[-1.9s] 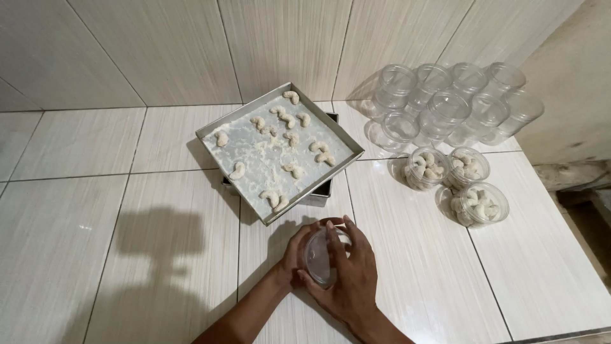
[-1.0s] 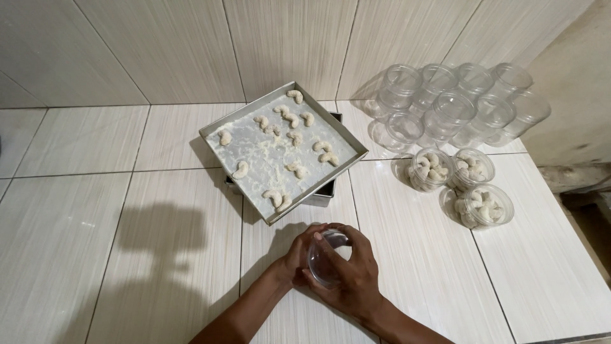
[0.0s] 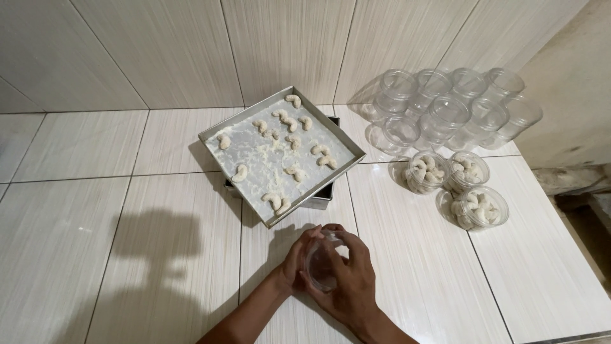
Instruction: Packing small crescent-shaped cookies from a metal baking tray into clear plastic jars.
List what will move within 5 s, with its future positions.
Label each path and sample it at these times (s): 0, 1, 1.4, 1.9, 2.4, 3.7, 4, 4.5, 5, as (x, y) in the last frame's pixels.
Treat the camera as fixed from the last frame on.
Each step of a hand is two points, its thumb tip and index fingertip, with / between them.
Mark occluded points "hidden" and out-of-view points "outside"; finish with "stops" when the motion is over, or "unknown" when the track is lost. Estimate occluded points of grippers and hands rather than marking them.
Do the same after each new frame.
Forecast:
left hand: (322, 225)/(336, 240) (325, 224)/(350, 245) (324, 227)/(335, 244) (320, 230)/(349, 239) (327, 229)/(349, 238) (327, 228)/(341, 241) (321, 228)/(344, 239) (327, 227)/(350, 241) (318, 228)/(345, 239)
right hand: (300, 272)/(321, 240) (307, 296)/(340, 231) (331, 295)/(319, 242) (348, 288)/(304, 254) (316, 297)/(331, 237) (348, 279)/(307, 258) (334, 313)/(303, 253) (322, 298)/(326, 240) (335, 310)/(299, 255)

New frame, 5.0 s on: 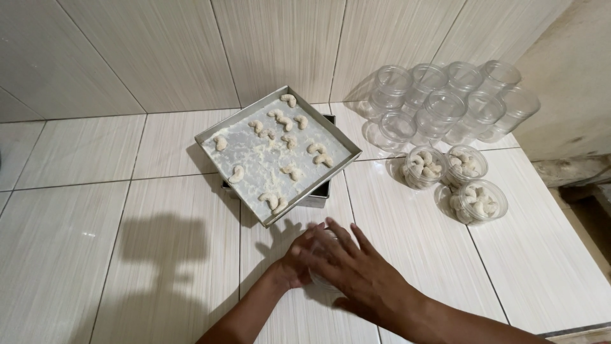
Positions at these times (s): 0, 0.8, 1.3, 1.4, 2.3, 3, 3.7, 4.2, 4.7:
clear round plastic lid: (331, 262) (332, 261) (403, 290) (417, 276) (404, 250) stops
left hand: (316, 224)/(344, 234) (326, 223)/(341, 241) (326, 225)/(351, 240) (325, 224)/(349, 240) (324, 224)/(350, 240) (315, 220)/(346, 223) (314, 222)/(329, 222) (304, 252)/(292, 258) (309, 255)/(304, 249)
right hand: (335, 306)/(297, 251) (329, 281)/(297, 276) (374, 292)/(348, 235) (398, 298)/(388, 243) (389, 265)/(408, 231) (336, 237)/(349, 232) (344, 239)/(357, 243) (337, 239)/(349, 243) (341, 240)/(349, 243)

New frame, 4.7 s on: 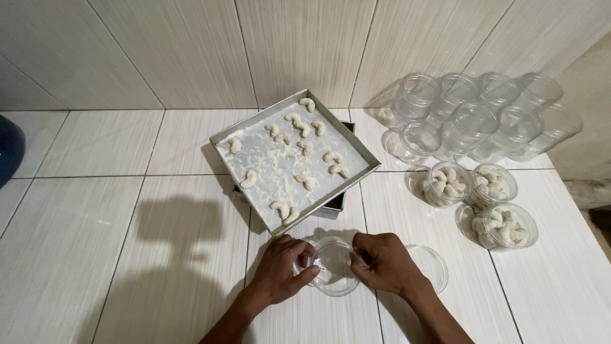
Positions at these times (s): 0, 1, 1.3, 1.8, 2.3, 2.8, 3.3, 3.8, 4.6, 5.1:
white crescent cookie: (333, 157) (333, 157) (332, 155) (330, 150) (343, 172) hidden hidden hidden hidden (327, 277)
right hand: (353, 256)/(361, 259) (355, 154)/(349, 146) (335, 162)/(330, 165) (332, 159)/(335, 147) (346, 173)/(337, 165) (355, 279)/(337, 278) (338, 273)/(335, 280) (352, 275)/(343, 277) (335, 274)/(334, 279) (339, 284)/(338, 283)

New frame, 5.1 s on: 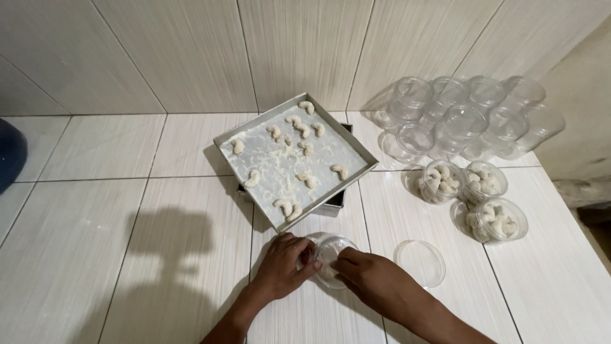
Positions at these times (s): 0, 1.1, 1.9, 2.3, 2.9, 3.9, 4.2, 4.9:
white crescent cookie: (285, 140) (285, 140) (286, 144) (307, 150) (349, 264) hidden hidden hidden
right hand: (341, 277)/(340, 276) (309, 158)/(303, 148) (294, 147)/(290, 142) (309, 153)/(312, 146) (352, 268)/(354, 260) (329, 259)/(329, 262) (341, 272)/(328, 251) (338, 264)/(327, 250)

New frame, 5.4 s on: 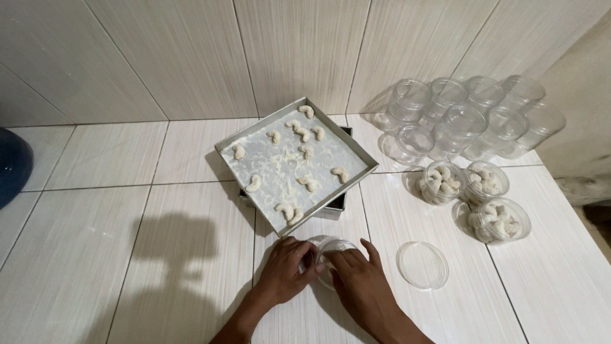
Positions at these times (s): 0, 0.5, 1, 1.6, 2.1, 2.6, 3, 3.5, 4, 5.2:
white crescent cookie: (303, 132) (303, 132) (303, 132) (304, 131) (306, 129) (317, 140) (324, 129) (324, 142) (340, 167) hidden
right hand: (333, 270)/(327, 259) (337, 271)/(327, 264) (344, 265)/(333, 259) (313, 133)/(311, 126) (308, 136)/(304, 131) (319, 137)/(318, 137) (322, 133)/(318, 124) (325, 143)/(329, 135) (352, 172)/(346, 162) (331, 264)/(331, 268)

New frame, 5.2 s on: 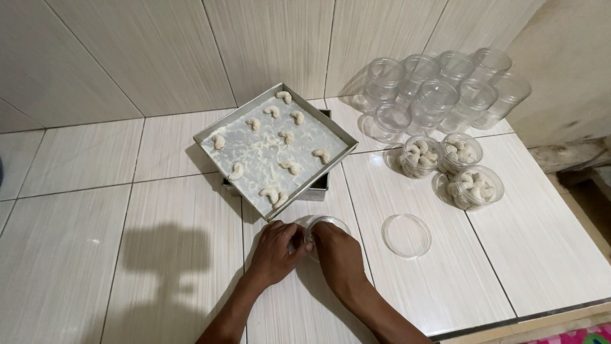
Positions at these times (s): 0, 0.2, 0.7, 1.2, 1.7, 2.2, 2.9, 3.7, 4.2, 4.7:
right hand: (319, 244)/(319, 248) (320, 243)/(314, 229) (334, 261)/(323, 249) (333, 263)/(318, 256) (327, 247)/(318, 238) (324, 244)/(312, 233) (327, 256)/(312, 245) (325, 248)/(314, 240) (322, 205)/(314, 201) (252, 173)/(236, 169)

